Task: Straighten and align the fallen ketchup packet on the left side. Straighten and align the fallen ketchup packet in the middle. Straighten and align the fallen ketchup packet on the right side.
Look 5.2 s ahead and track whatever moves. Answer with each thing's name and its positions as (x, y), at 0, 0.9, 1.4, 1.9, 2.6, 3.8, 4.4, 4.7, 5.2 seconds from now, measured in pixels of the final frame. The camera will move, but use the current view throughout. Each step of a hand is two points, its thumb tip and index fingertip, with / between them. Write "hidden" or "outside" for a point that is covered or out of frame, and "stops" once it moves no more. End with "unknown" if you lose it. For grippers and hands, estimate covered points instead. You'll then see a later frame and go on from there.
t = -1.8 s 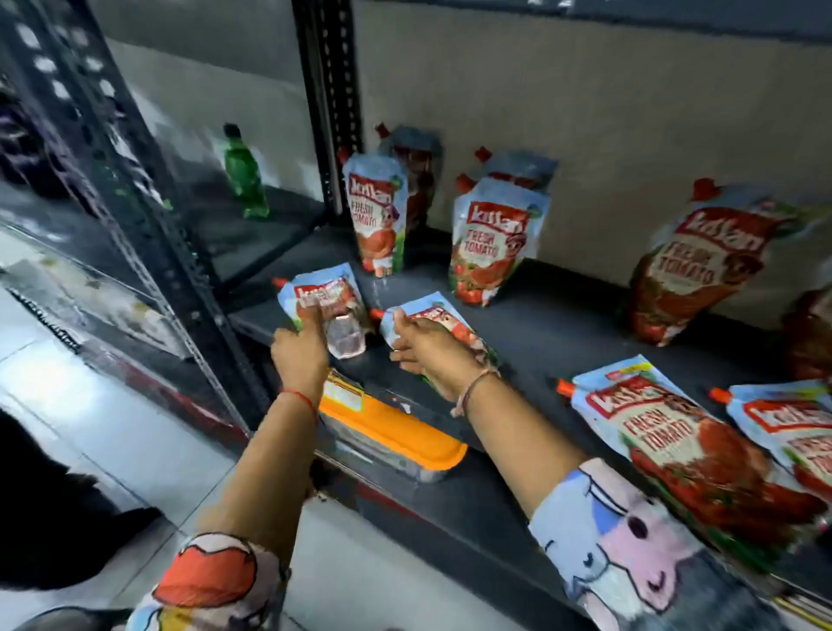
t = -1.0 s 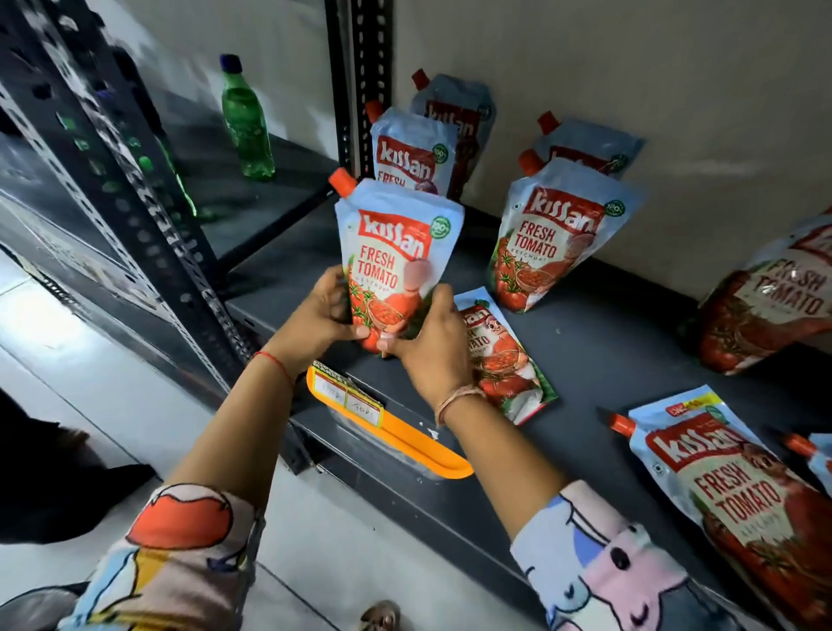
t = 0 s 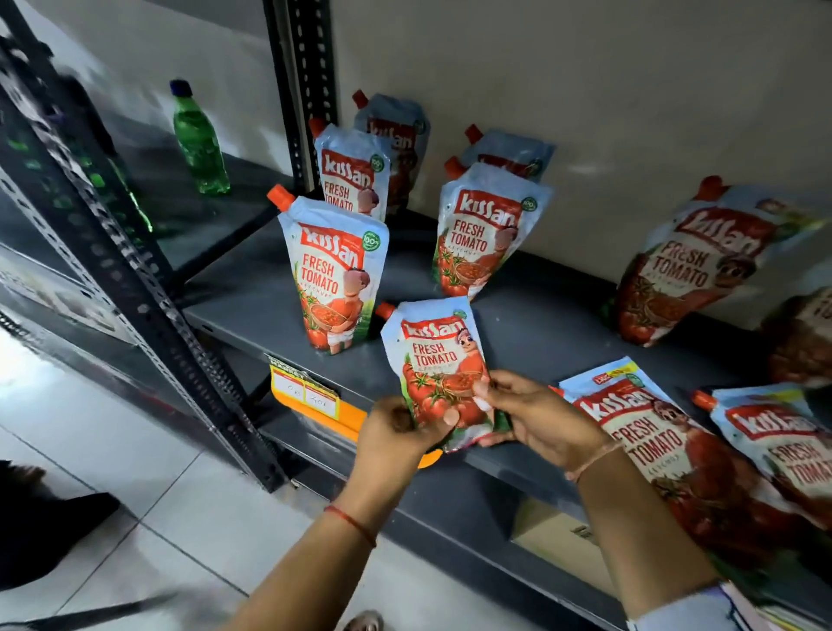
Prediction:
small Kissan ketchup pouch: (439, 368) (429, 310) stops
large Kissan ketchup pouch: (663, 449) (663, 449) (656, 463) (747, 397) (803, 449) stops
large Kissan ketchup pouch: (784, 449) (784, 449) (784, 449) (784, 449) (784, 449) outside outside outside outside
left hand: (463, 417)/(446, 414) (462, 417)/(438, 375) (737, 518)/(654, 488) (718, 499)/(705, 398) (705, 529)/(677, 488) outside outside outside outside
right hand: (470, 390)/(458, 389) (478, 421)/(520, 376) (731, 466)/(705, 478) (759, 468)/(766, 433) outside outside outside outside outside

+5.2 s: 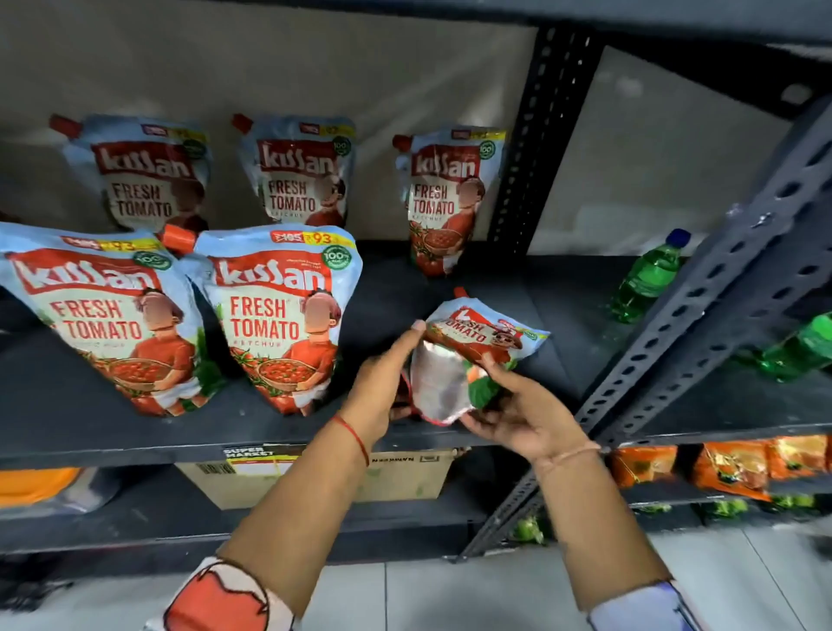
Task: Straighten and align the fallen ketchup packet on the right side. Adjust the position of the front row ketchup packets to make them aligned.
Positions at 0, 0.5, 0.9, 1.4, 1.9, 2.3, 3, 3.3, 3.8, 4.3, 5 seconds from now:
large Kissan ketchup pouch: (114, 319) (114, 319) (114, 319) (114, 319) (114, 319) (114, 319) (114, 319) (114, 319) (137, 315) (72, 320) (97, 312)
large Kissan ketchup pouch: (279, 316) (279, 316) (279, 316) (279, 316) (279, 316) (279, 316) (301, 319) (315, 320) (348, 332) stops
large Kissan ketchup pouch: (468, 358) (458, 307) (433, 318) (487, 316) (490, 313) (486, 307) (496, 316) stops
left hand: (423, 323)/(432, 352) (426, 393)/(406, 322) (414, 400)/(383, 332) (466, 291)/(444, 251) (447, 237)/(459, 241) (429, 352)/(406, 313) (305, 409)/(278, 347) (296, 409)/(269, 355) (163, 412)/(141, 343) (102, 412)/(81, 350) (99, 411)/(83, 354)
right hand: (475, 363)/(467, 366) (447, 377)/(464, 323) (418, 417)/(449, 340) (469, 404)/(501, 333) (476, 398)/(523, 335) (478, 411)/(509, 349) (302, 406)/(328, 344) (308, 414)/(350, 348) (172, 408)/(222, 349) (111, 413)/(146, 373) (107, 419)/(163, 360)

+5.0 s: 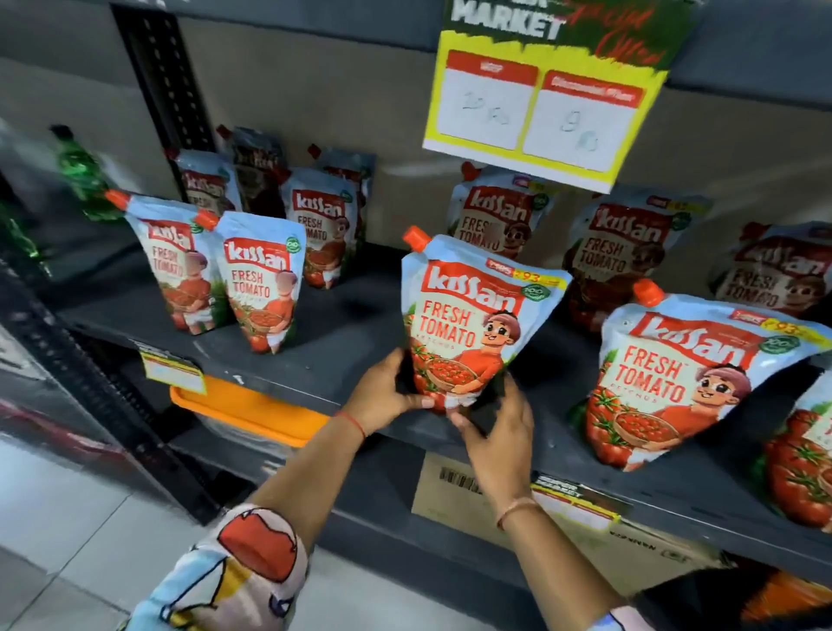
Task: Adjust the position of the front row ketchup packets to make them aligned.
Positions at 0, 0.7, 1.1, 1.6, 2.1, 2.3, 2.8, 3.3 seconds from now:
small Kissan ketchup pouch: (175, 264) (175, 264) (175, 264) (183, 262) (133, 248) (135, 248) (127, 253) (127, 253)
small Kissan ketchup pouch: (260, 280) (272, 284) (281, 289) (272, 282) (272, 282) (272, 282) (289, 291) (278, 285)
large Kissan ketchup pouch: (468, 321) (496, 341) stops
left hand: (436, 402)/(421, 348) (257, 347)/(250, 306) (265, 348)/(260, 310) (198, 319)/(179, 278) (143, 305)/(129, 267) (144, 308)/(129, 279) (262, 349)/(259, 304) (258, 338)/(259, 304)
right hand: (451, 413)/(496, 375) (261, 348)/(292, 309) (270, 349)/(293, 316) (208, 329)/(238, 297) (158, 310)/(168, 293) (157, 324)/(176, 291) (265, 354)/(289, 314) (248, 349)/(286, 319)

